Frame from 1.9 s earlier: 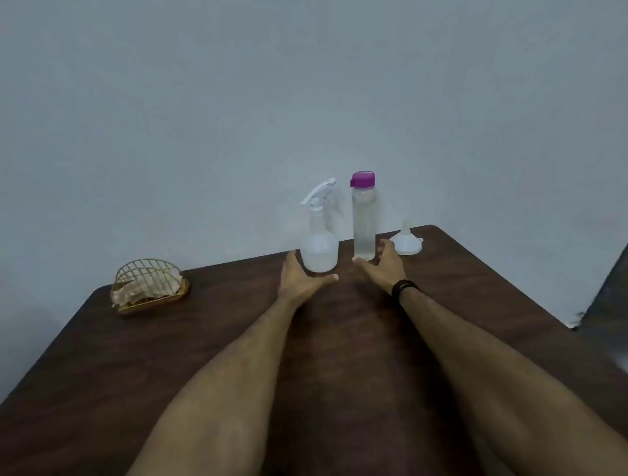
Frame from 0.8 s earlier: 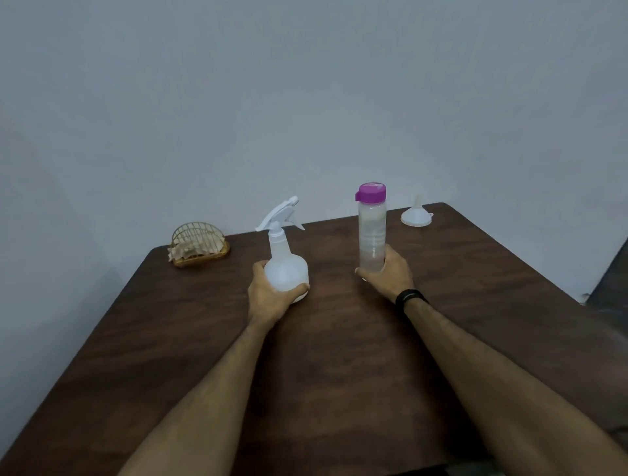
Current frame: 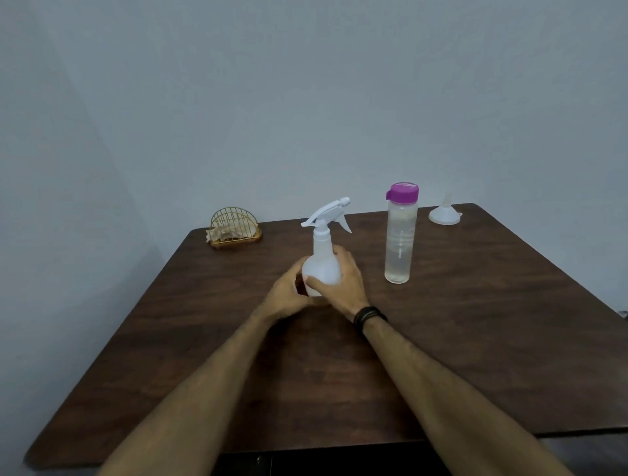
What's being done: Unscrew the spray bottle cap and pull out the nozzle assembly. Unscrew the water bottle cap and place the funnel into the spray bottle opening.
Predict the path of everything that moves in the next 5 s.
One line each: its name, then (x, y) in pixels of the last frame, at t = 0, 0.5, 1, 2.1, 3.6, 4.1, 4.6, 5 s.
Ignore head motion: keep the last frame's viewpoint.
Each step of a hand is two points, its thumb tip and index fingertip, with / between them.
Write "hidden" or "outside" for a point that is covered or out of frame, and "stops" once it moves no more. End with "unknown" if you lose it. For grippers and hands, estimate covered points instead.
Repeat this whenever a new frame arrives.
white trigger nozzle with tube: (327, 214) (327, 213) (327, 210) (327, 209) (254, 240) (264, 258) (289, 278) (289, 278)
left hand: (329, 302)/(315, 258) (321, 243)/(323, 229) (328, 229)/(328, 230) (333, 230)/(322, 228) (268, 252)/(259, 262) (276, 269)/(243, 260) (329, 275)/(322, 275) (414, 310)/(409, 292)
right hand: (305, 281)/(327, 248) (304, 276)/(327, 250) (304, 275)/(328, 249) (304, 275)/(329, 246) (306, 279)/(330, 250) (310, 268)/(332, 248) (331, 271)/(352, 252) (420, 270)/(424, 270)

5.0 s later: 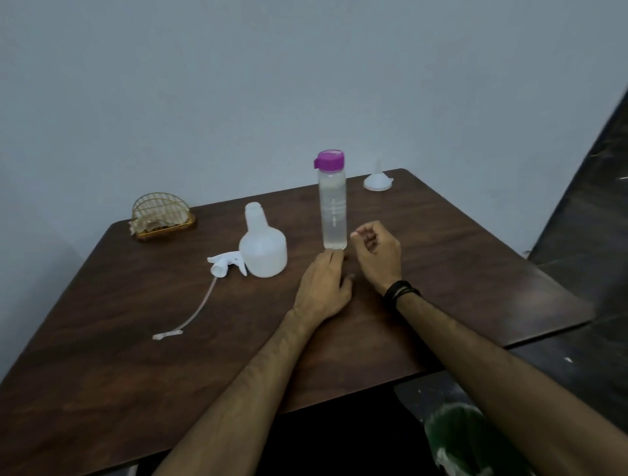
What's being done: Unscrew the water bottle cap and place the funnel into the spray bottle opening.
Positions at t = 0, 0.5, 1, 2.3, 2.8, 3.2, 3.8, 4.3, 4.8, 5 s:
white plastic funnel: (378, 181) (378, 181) (375, 180) (400, 226) stops
left hand: (352, 274)/(346, 258) (399, 244)/(383, 222) (400, 242)/(382, 220) (347, 218)/(342, 207) (337, 173)/(341, 149) (342, 173)/(332, 156) (326, 172)/(353, 145) (342, 161)/(348, 146) (357, 154)/(338, 148) (324, 179)/(352, 141)
right hand: (354, 235)/(358, 235) (384, 218)/(399, 205) (363, 189)/(384, 166) (343, 228)/(364, 205) (325, 237)/(337, 214) stops

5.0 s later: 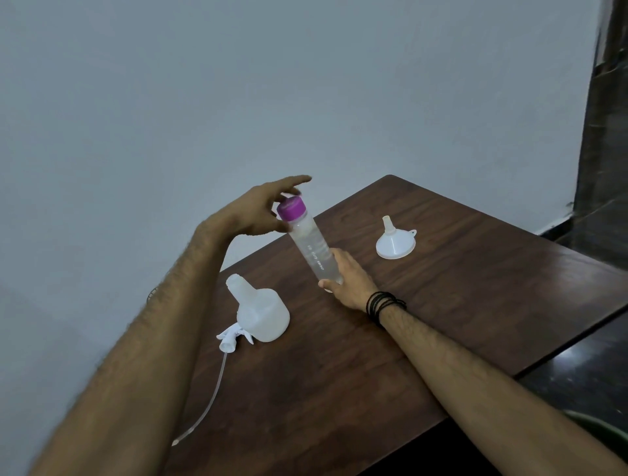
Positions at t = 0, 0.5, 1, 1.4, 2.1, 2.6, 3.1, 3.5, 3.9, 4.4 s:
white spray bottle body: (261, 312) (261, 312) (261, 312) (261, 312) (261, 312) (261, 310) (275, 303) stops
purple bottle cap: (291, 208) (291, 206) (223, 234) (198, 338) (198, 352) (198, 363) stops
white plastic funnel: (394, 242) (394, 242) (394, 242) (394, 242) (394, 242) (394, 242) (394, 242) (376, 259) (346, 283) (309, 307)
left hand: (290, 232)/(305, 184) (290, 221)/(298, 195) (236, 234)/(223, 231) (208, 346)/(195, 339) (212, 309)/(196, 303) (274, 316)/(248, 297) (288, 294)/(263, 288) stops
right hand: (318, 281)/(325, 252) (319, 282)/(326, 252) (314, 275)/(333, 243) (281, 330)/(276, 300) (293, 302)/(292, 289) (309, 279)/(331, 249) (373, 249)/(377, 226) (370, 242)/(380, 232) (352, 269)/(353, 268) (319, 323)/(302, 279)

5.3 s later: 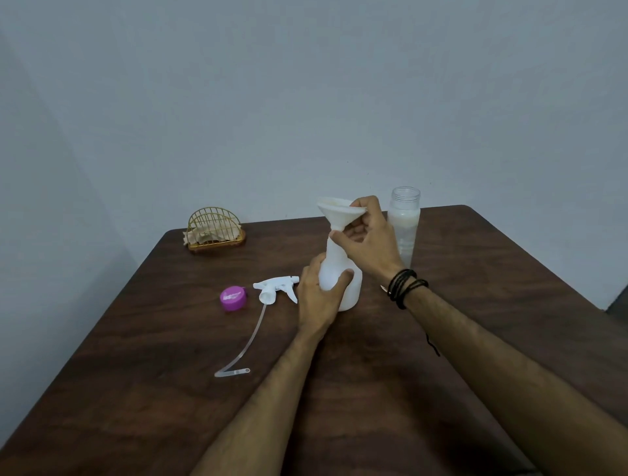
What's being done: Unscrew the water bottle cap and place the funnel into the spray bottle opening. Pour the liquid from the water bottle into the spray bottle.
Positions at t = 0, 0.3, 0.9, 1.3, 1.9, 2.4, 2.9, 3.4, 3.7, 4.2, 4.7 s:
clear water bottle: (403, 236) (403, 236) (403, 236) (395, 244) (393, 211) (416, 203) (416, 196) (420, 191) (423, 186) stops
left hand: (351, 269)/(329, 253) (351, 269)/(327, 253) (359, 260)/(310, 235) (378, 224)/(324, 190) (361, 223)/(322, 202) (363, 221)/(320, 200) (363, 217)/(318, 196) stops
right hand: (332, 233)/(351, 211) (328, 245)/(349, 204) (376, 245)/(417, 214) (373, 238)/(394, 220) (384, 226)/(385, 203) (400, 210)/(383, 188) (400, 203)/(380, 179) (407, 197)/(384, 173) (410, 193)/(386, 169) stops

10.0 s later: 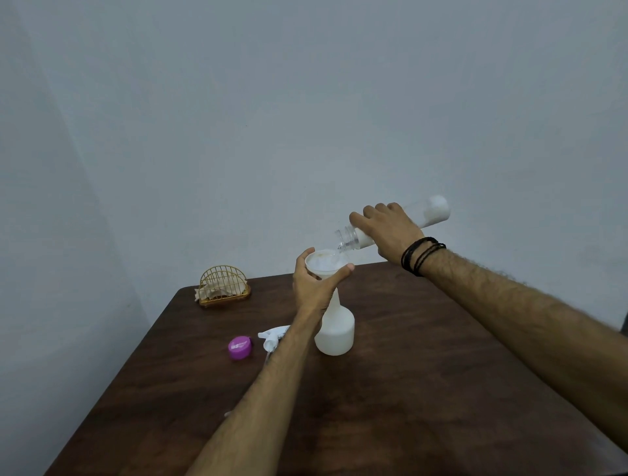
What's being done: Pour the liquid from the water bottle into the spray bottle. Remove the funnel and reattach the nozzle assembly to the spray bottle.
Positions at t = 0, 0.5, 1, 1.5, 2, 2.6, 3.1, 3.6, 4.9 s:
clear water bottle: (394, 224) (387, 217) (391, 235) (390, 307) (367, 325) (328, 332) stops
purple bottle cap: (239, 347) (239, 347) (239, 347) (239, 347) (239, 347) (239, 347) (251, 320) (262, 296) (334, 290)
left hand: (350, 265)/(311, 248) (352, 264)/(314, 247) (353, 267)/(316, 251) (354, 274)/(314, 255) (302, 313)/(278, 297) (288, 347)/(276, 340) (270, 325)/(257, 320) (267, 289)/(260, 291) (347, 315)/(337, 268)
right hand: (389, 232)/(361, 220) (380, 231)/(355, 224) (381, 245)/(357, 230) (369, 306)/(375, 275) (349, 339)/(354, 312) (311, 359)/(316, 327) (310, 356)/(318, 323) (309, 356)/(318, 323) (313, 359)/(322, 330)

